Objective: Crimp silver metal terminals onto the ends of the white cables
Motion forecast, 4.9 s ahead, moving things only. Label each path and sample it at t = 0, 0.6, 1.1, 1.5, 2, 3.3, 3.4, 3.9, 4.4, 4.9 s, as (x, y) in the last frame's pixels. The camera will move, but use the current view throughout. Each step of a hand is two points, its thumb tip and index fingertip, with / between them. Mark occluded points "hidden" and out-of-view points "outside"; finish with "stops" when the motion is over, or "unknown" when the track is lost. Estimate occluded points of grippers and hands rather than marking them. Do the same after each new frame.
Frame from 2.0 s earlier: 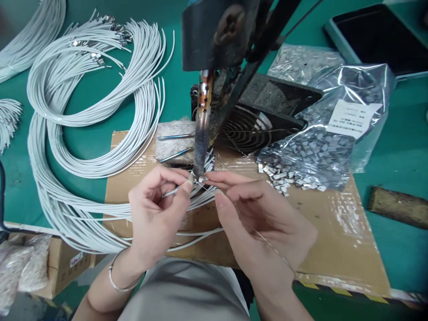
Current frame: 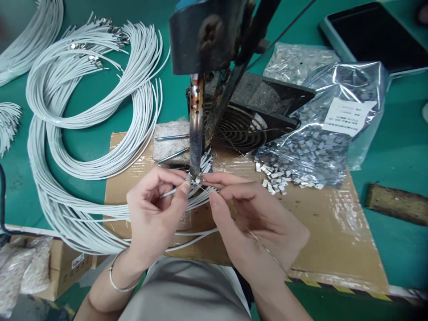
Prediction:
white cable: (168, 193) (168, 194) (168, 194) (168, 194) (169, 194) (168, 193) (168, 193) (172, 199) (176, 208) (175, 203)
thin solder wire: (250, 233) (248, 232) (247, 232) (247, 234) (248, 233) (247, 235) (246, 235) (249, 222) (250, 233) (251, 235)
small silver terminal: (198, 180) (198, 181) (198, 181) (197, 181) (198, 180) (197, 181) (198, 180) (197, 187) (204, 199) (204, 190)
left hand: (189, 183)/(188, 190) (189, 184)/(188, 190) (189, 184)/(189, 189) (187, 183)/(187, 190) (188, 181)/(189, 189) (187, 181)/(186, 189) (188, 182)/(186, 189) (192, 190)/(191, 196) (197, 198)/(198, 208) (192, 191)/(195, 199)
right hand: (209, 195)/(213, 203) (210, 195)/(212, 204) (208, 195)/(211, 203) (209, 195)/(211, 204) (208, 194)/(213, 202) (212, 193)/(210, 204) (212, 193)/(211, 203) (219, 186)/(218, 184) (207, 188)/(211, 212) (224, 186)/(211, 188)

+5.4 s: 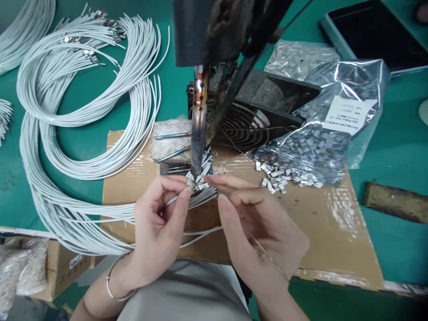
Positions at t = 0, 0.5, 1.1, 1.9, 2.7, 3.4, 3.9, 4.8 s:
white cable: (172, 201) (170, 197) (171, 194) (169, 195) (169, 196) (169, 196) (169, 229) (179, 276)
thin solder wire: (253, 238) (240, 236) (238, 232) (238, 233) (239, 233) (240, 236) (250, 259) (271, 311)
small silver terminal: (201, 185) (201, 185) (201, 182) (199, 182) (200, 182) (199, 182) (196, 211) (214, 256)
left hand: (188, 188)/(191, 194) (186, 185)/(189, 192) (187, 183)/(190, 191) (187, 183)/(188, 193) (188, 183)/(187, 193) (191, 182)/(188, 191) (194, 214)/(187, 220) (197, 254)/(194, 264)
right hand: (217, 203)/(222, 212) (210, 204)/(213, 209) (209, 198)/(212, 206) (208, 197)/(210, 204) (208, 199)/(210, 202) (212, 197)/(212, 205) unknown

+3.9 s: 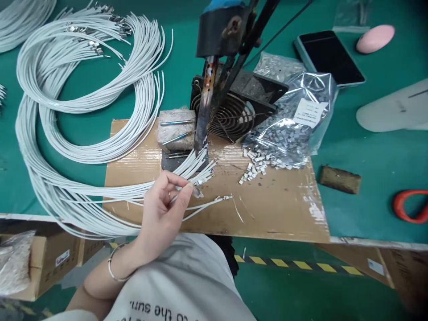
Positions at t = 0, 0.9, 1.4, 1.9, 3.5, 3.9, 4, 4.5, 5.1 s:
white cable: (175, 198) (183, 235) (181, 245) (183, 246) (178, 222) (184, 225) (181, 228) stops
thin solder wire: (240, 213) (254, 247) (248, 246) (250, 248) hidden hidden hidden hidden hidden
red-handled pliers: (413, 205) (413, 205) (413, 205) (413, 205) (413, 205) (362, 237) (343, 249) (265, 297) (249, 285)
small silver terminal: (198, 183) (212, 217) (207, 222) (208, 223) (206, 209) (209, 212) (207, 214) (210, 220) (209, 219)
left hand: (196, 185)/(190, 190) (198, 217)/(195, 225) (197, 229)/(195, 232) (199, 229)/(195, 232) (202, 218)/(199, 215) (201, 218)/(203, 218) (199, 221)/(205, 223) stops

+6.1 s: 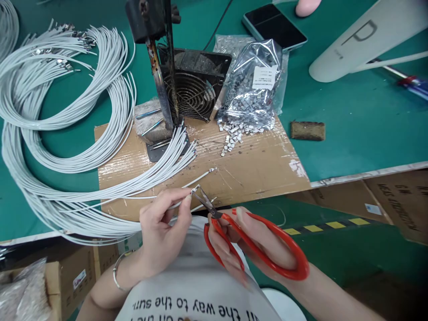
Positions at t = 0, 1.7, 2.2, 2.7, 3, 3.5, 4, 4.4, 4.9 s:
white cable: (175, 205) (168, 209) (163, 246) hidden hidden hidden hidden hidden hidden
thin solder wire: hidden hidden hidden (323, 158) (279, 161) (245, 192) (245, 191) (249, 195) (236, 196)
red-handled pliers: (242, 235) (378, 135) stops
white cable: (199, 177) (199, 177) (199, 177) (199, 177) (189, 211) (182, 204) stops
left hand: (187, 198)/(192, 195) (183, 194)/(191, 198) (179, 238)/(184, 236) (156, 210)/(160, 211) (196, 227)/(193, 208) (202, 189)/(198, 195) (203, 195)/(198, 204) (201, 197)/(200, 205) (199, 189)/(197, 204)

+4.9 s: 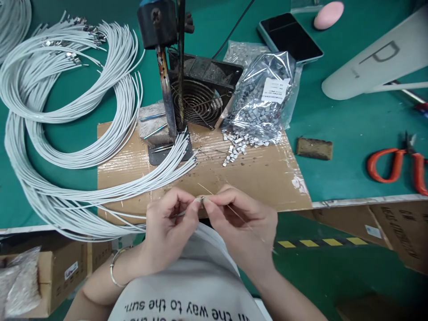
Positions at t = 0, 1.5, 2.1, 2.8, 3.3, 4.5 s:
thin solder wire: (234, 211) (261, 182) (264, 173) (220, 175) (217, 175) (222, 184)
white cable: (179, 214) (153, 186) (155, 186) (160, 182) (164, 183) (160, 175)
small silver terminal: hidden (227, 157) (231, 155) (182, 173) (185, 175) (182, 169)
left hand: (197, 199)/(194, 214) (174, 176)/(169, 181) (174, 172)/(174, 176) (178, 176)/(177, 180) (180, 179)/(178, 179) (176, 172)/(174, 174)
right hand: (203, 200)/(204, 212) (226, 157)/(227, 157) (234, 154)/(232, 152) (185, 166)/(183, 171) (186, 166)/(185, 175) (212, 164)/(206, 142)

